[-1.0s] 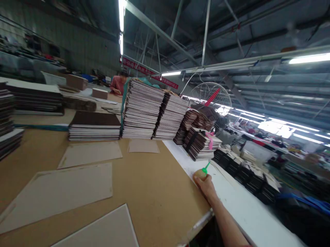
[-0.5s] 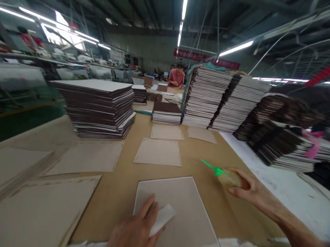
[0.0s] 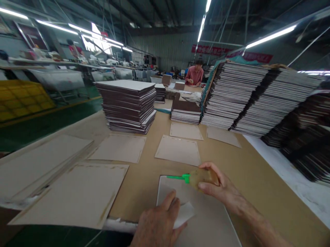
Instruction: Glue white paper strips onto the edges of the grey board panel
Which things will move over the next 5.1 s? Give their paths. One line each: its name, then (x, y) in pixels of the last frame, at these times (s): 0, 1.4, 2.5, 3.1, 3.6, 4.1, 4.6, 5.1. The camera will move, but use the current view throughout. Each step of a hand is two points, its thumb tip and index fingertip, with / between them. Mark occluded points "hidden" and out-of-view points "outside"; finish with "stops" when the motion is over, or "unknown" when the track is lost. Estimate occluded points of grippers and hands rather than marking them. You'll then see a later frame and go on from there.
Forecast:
glue bottle with green nozzle: (201, 178) (180, 168) (182, 166) (193, 164) (230, 169) (232, 171) (215, 170) (200, 170)
left hand: (179, 225)/(180, 203) (178, 222)/(179, 204) (176, 219)/(179, 203) stops
right hand: (201, 185)/(202, 171) (178, 173)/(182, 170) (179, 170)/(186, 169) (191, 168)/(198, 168) (226, 169)/(231, 174) (229, 170)/(233, 174) (214, 170)/(216, 171) (199, 169)/(200, 169)

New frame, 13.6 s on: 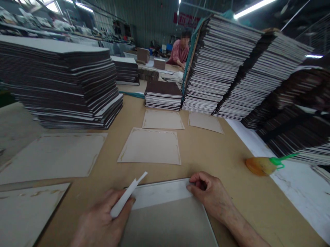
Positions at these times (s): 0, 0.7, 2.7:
bunch of white paper strips: (125, 197) (113, 196) (141, 230)
left hand: (130, 196)/(132, 200) (112, 202)/(117, 198) (117, 246)/(133, 203)
right hand: (191, 186)/(191, 185) (210, 185)/(207, 188) (173, 225)/(179, 192)

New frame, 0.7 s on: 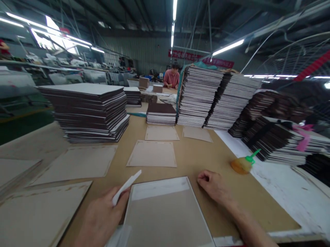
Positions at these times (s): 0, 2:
bunch of white paper strips: (125, 188) (145, 217)
left hand: (125, 190)/(127, 192) (128, 227)/(139, 197)
right hand: (199, 180)/(198, 183) (171, 214)/(176, 188)

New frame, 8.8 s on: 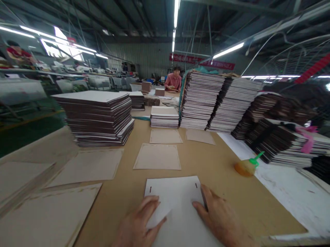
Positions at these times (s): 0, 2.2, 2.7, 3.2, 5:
bunch of white paper strips: (159, 215) hidden hidden (179, 144) (181, 137)
beige cardboard sheet: (200, 137) (196, 134) (199, 135) (202, 134) (209, 134)
right hand: (198, 202)/(199, 191) (201, 134)/(202, 132) (214, 137)/(216, 138) (214, 137)/(216, 139) (215, 134)/(213, 135)

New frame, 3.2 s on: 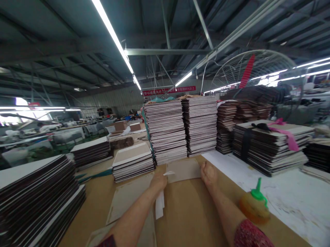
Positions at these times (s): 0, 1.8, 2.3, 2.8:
bunch of white paper strips: (161, 196) (139, 211) outside hidden
beige cardboard sheet: (184, 169) (190, 171) (195, 214) hidden
left hand: (170, 175)/(167, 173) (152, 215)/(146, 225) unknown
right hand: (201, 165)/(204, 166) (197, 166)/(196, 167) unknown

